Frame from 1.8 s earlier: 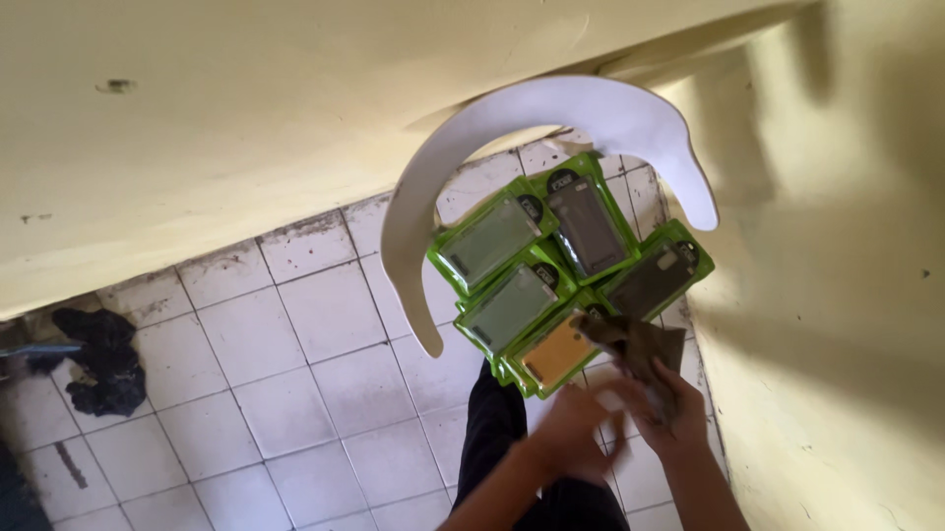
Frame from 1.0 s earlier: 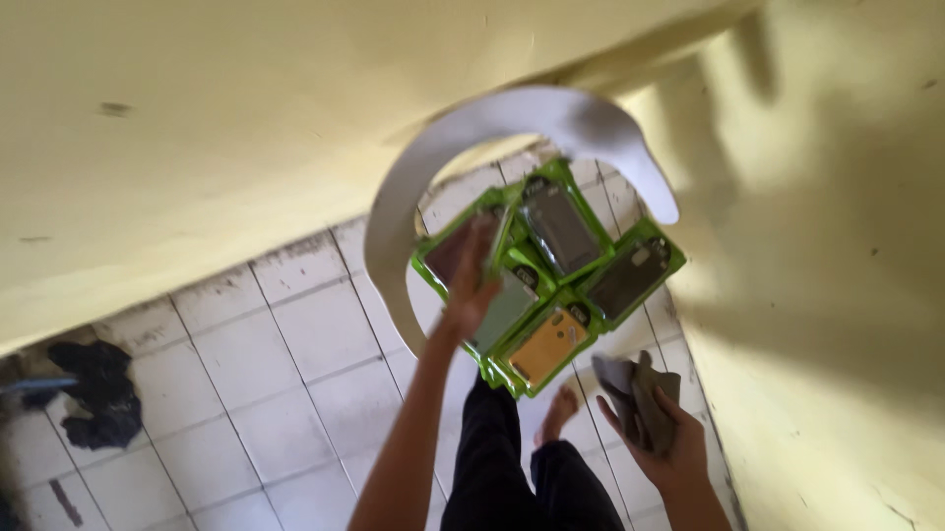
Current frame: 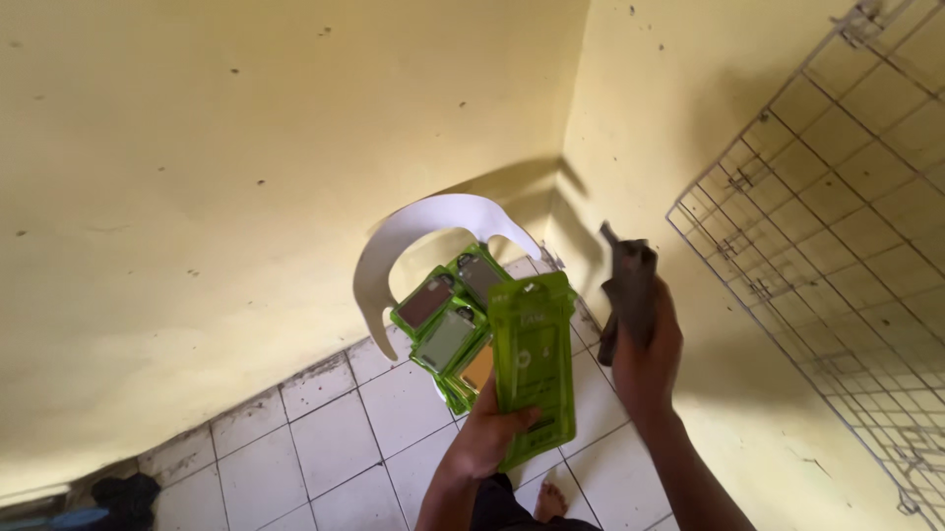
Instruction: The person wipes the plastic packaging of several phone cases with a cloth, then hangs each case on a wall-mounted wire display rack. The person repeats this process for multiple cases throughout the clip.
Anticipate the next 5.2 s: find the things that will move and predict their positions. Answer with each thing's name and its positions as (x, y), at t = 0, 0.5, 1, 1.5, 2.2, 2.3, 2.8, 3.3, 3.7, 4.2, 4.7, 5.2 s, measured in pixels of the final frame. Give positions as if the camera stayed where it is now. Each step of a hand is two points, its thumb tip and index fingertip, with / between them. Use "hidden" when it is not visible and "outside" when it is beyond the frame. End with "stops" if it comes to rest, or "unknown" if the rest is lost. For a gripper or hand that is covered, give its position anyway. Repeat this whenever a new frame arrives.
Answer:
dark brown cloth: (629, 292) (681, 308) (532, 439) (654, 387) (407, 342) (406, 325) (454, 286) (454, 270) (455, 253) hidden hidden hidden
pale green phone case in green packaging: (533, 366) (550, 387) (546, 332) (524, 347) (425, 316) (417, 306) (388, 320) (438, 323) (599, 295) outside outside outside
left hand: (534, 416)/(528, 356) (545, 427)/(547, 370) (492, 328)/(548, 327) (495, 345)/(501, 321) (391, 310)/(422, 303) (384, 303)/(411, 295) (368, 306)/(386, 311) (423, 302)/(436, 310) (595, 277)/(604, 279) outside unknown
right hand: (622, 301)/(613, 281) (618, 313)/(613, 291) (565, 484)/(526, 419) (611, 373)/(608, 345) (452, 405)/(408, 359) (456, 399)/(416, 352) (474, 324)/(478, 291) (490, 325)/(506, 302) (657, 301)/(693, 272) outside unknown

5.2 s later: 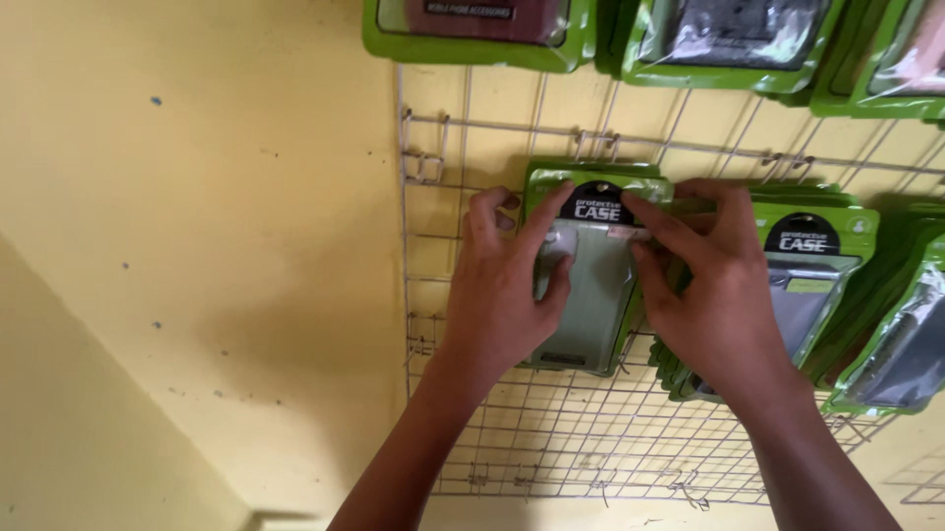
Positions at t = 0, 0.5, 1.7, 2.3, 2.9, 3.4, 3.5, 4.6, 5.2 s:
pale green phone case in green packaging: (585, 273) (514, 278) hidden hidden hidden hidden hidden hidden hidden
left hand: (562, 265)/(565, 183) (483, 302)/(465, 232) outside outside outside outside outside outside outside
right hand: (638, 248)/(630, 201) (561, 327)/(552, 263) outside outside outside outside outside outside outside

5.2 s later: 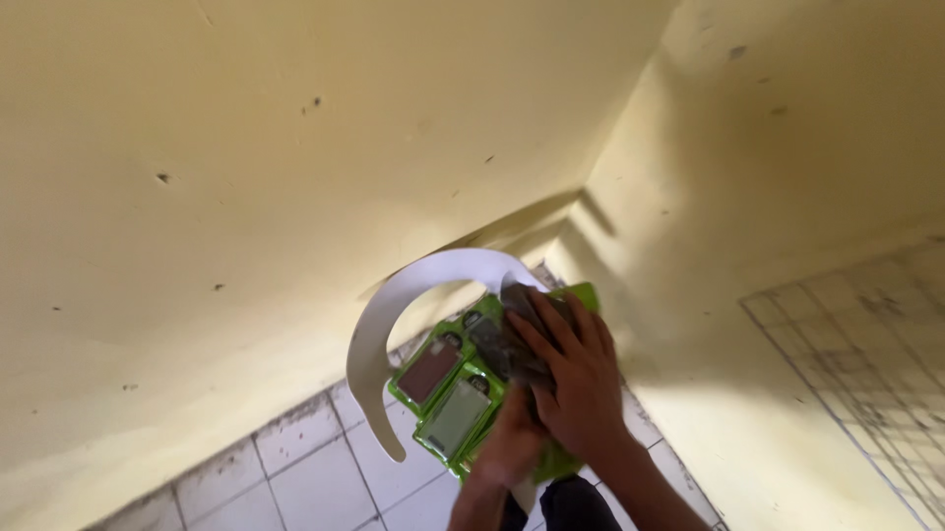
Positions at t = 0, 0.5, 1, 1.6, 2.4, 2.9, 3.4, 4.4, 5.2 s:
dark brown cloth: (511, 333) (615, 282) (572, 330) (494, 530) (738, 433) (450, 471) (522, 405) (509, 349) hidden
dark gray phone case in green packaging: (554, 376) (600, 468) (595, 476) (493, 437) (481, 440) (421, 437) (370, 398) (478, 421) outside
left hand: (563, 424)/(547, 357) (578, 462)/(555, 357) (530, 387)/(585, 373) (430, 364)/(512, 341) (423, 363)/(479, 341) (373, 371)/(443, 350) (334, 369)/(355, 343) (452, 421)/(466, 415) outside
right hand: (542, 377)/(524, 320) (629, 312)/(619, 288) (599, 371)/(572, 287) outside/(458, 517) (689, 451)/(712, 391) (469, 525)/(394, 472) (516, 416)/(516, 390) (524, 365)/(533, 350) outside

